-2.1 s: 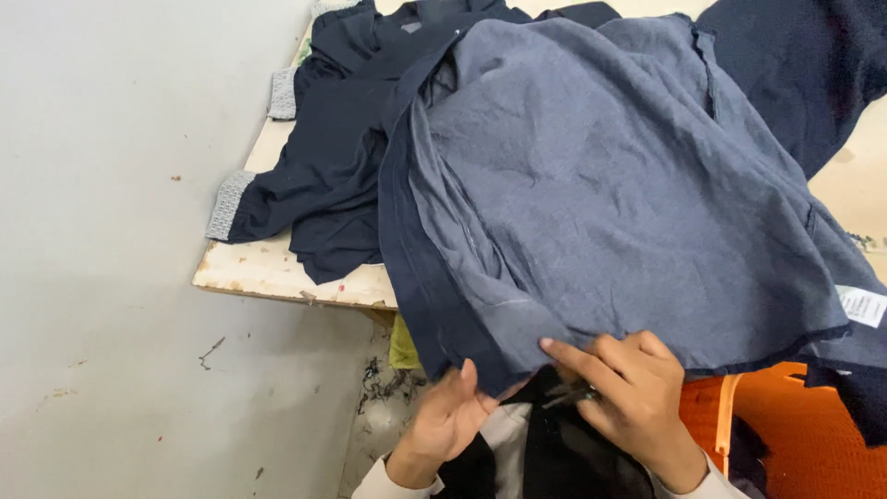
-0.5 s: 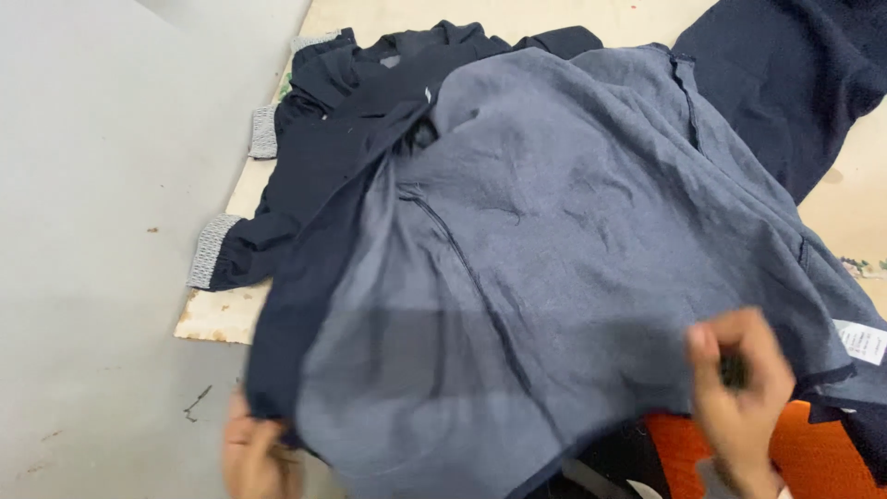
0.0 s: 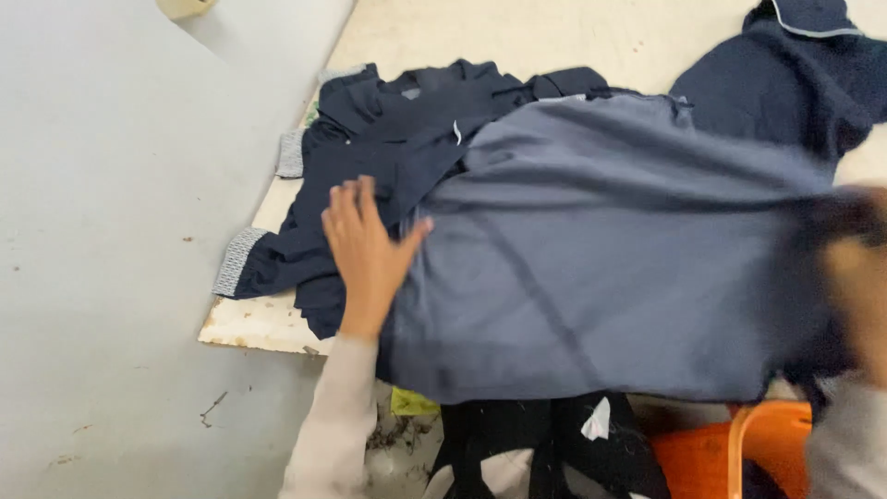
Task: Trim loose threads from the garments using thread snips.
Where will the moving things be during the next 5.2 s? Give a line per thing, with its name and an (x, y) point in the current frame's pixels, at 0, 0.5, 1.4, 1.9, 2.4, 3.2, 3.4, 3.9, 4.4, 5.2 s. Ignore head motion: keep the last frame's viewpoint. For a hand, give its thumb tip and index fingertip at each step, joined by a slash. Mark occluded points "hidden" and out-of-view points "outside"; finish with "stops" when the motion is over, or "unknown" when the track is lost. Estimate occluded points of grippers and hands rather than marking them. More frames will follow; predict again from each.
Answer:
navy shirt with grey-blue inside: (610, 263) (684, 314) (666, 279) (689, 265) (696, 269) (680, 253) (672, 247) (687, 237) (675, 241) (678, 256)
thread snips with green handle: hidden hidden (706, 132) (684, 166) (675, 178) (653, 193) (640, 211) (629, 190) (598, 220) (595, 228)
left hand: (419, 220)/(382, 194) (400, 232)/(406, 221) (544, 251)/(533, 157) (625, 193)/(600, 185) (508, 140)/(508, 115) (575, 204)/(543, 179) (580, 205)/(563, 169) (551, 183)/(549, 176) (528, 178)/(521, 170) (528, 235)/(512, 221)
right hand: (803, 255)/(801, 214) outside (667, 117)/(672, 111) (658, 146)/(659, 144) (648, 156)/(656, 139) (637, 158)/(634, 160) (635, 167)/(628, 172) (601, 192)/(631, 173) (574, 208)/(595, 212) (594, 237)/(568, 206)

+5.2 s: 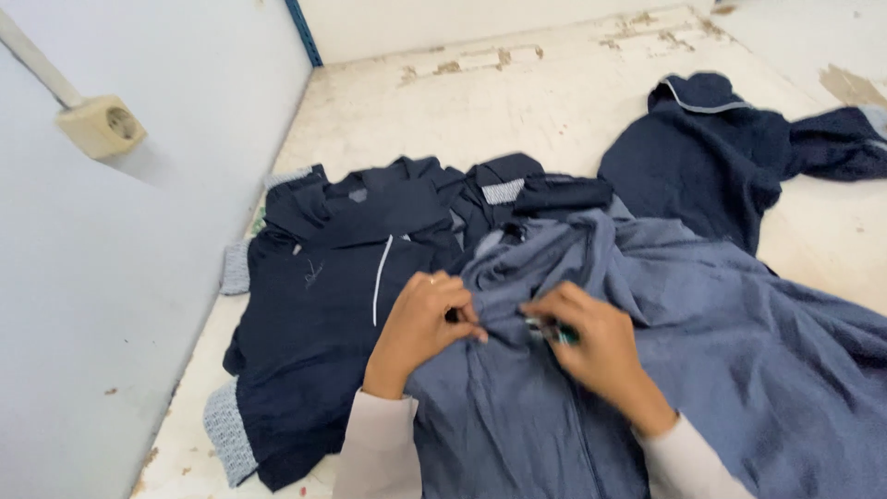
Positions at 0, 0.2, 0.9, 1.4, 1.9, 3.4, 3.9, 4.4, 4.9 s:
navy shirt with grey-blue inside: (638, 353) (625, 344) (613, 358) (618, 359) (620, 361) (618, 360) (621, 353) (634, 359) (618, 356)
thread snips with green handle: (552, 330) (549, 393) (519, 414) (525, 412) (526, 410) (508, 380) (533, 380) (550, 379) (571, 418)
left hand: (486, 341)/(467, 329) (474, 345)/(465, 338) (465, 326)/(458, 332) (451, 299)/(438, 306) (461, 307)/(461, 317) (480, 379)/(480, 373) (467, 335)/(464, 354) (499, 345)/(497, 347) (485, 326)/(485, 327)
right hand: (552, 338)/(521, 311) (567, 374)/(520, 341) (548, 403)/(520, 384) (555, 403)/(525, 382) (555, 408)/(526, 380) (508, 389)/(516, 370) (525, 386)/(531, 363) (540, 366)/(515, 347) (525, 390)/(537, 394)

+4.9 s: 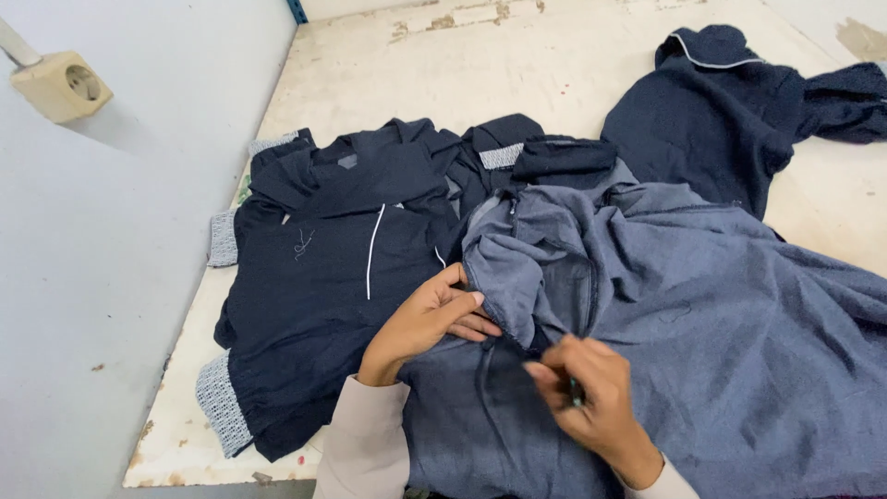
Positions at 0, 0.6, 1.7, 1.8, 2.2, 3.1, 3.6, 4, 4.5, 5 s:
navy shirt with grey-blue inside: (624, 326) (630, 324) (647, 325) (652, 329) (676, 344) (683, 336) (682, 345) (707, 348) (725, 351) (715, 350)
thread snips with green handle: (574, 390) (562, 391) (546, 355) (587, 353) (750, 306) (661, 399) (672, 404) (624, 403) (677, 425) (655, 436)
left hand: (484, 297)/(484, 297) (513, 325)/(517, 293) (511, 320)/(514, 291) (510, 320)/(515, 291) (463, 407)/(457, 341) (545, 451)/(543, 408) (549, 325)/(523, 296) (531, 334)/(509, 289) (591, 402)/(556, 353) (589, 403)/(552, 371)
right hand: (526, 362)/(539, 366) (534, 346)/(530, 337) (544, 358)/(549, 346) (564, 346)/(583, 325) (713, 286)/(714, 300) (639, 397)/(619, 389) (630, 406)/(635, 405) (608, 401)/(591, 389) (622, 387)/(615, 378) (618, 399)/(610, 390)

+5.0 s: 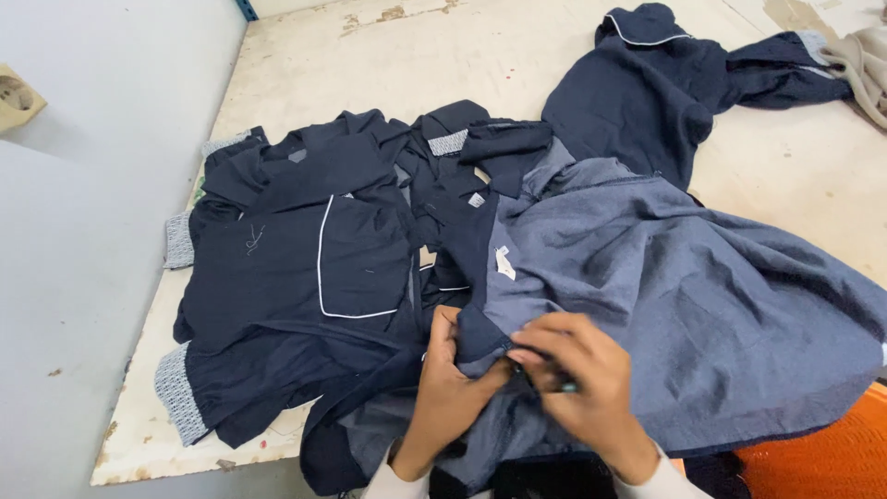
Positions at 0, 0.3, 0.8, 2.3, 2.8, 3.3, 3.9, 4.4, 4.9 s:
navy shirt with grey-blue inside: (610, 298) (609, 297) (608, 301) (626, 299) (620, 298) (617, 307) (616, 331) (596, 328) (586, 316)
thread snips with green handle: (557, 377) (584, 368) (562, 383) (603, 366) (566, 370) (564, 372) (610, 278) (517, 310) (700, 104)
left hand: (510, 358)/(477, 332) (513, 362)/(476, 340) (513, 361)/(475, 346) (561, 388)/(522, 367) (534, 363)/(495, 354) (537, 371)/(496, 359) (543, 399)/(487, 338) (468, 398)/(417, 354) (390, 391)/(378, 386)
right hand: (525, 349)/(520, 342) (550, 349)/(547, 364) (538, 379)/(549, 368) (557, 358)/(553, 356) (544, 374)/(557, 362) (534, 375)/(548, 339) (579, 285)/(565, 278) (508, 337)/(484, 315) (692, 124)/(637, 94)

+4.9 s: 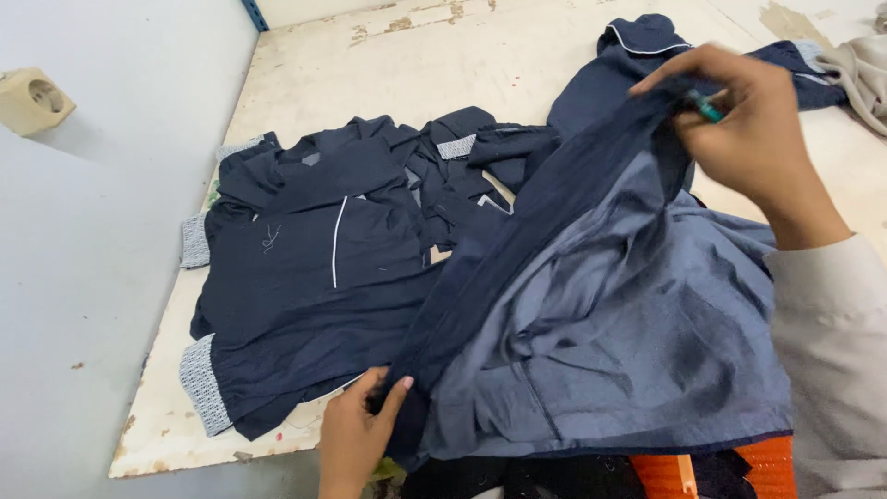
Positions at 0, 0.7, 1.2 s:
navy shirt with grey-blue inside: (596, 305) (564, 276) (566, 311)
thread snips with green handle: (701, 104) (723, 109) (672, 201)
left hand: (405, 382)/(392, 378) (336, 203)/(301, 176) (396, 253)/(387, 241)
right hand: (694, 123)/(643, 95) (719, 120)/(722, 96) (657, 212)/(663, 206)

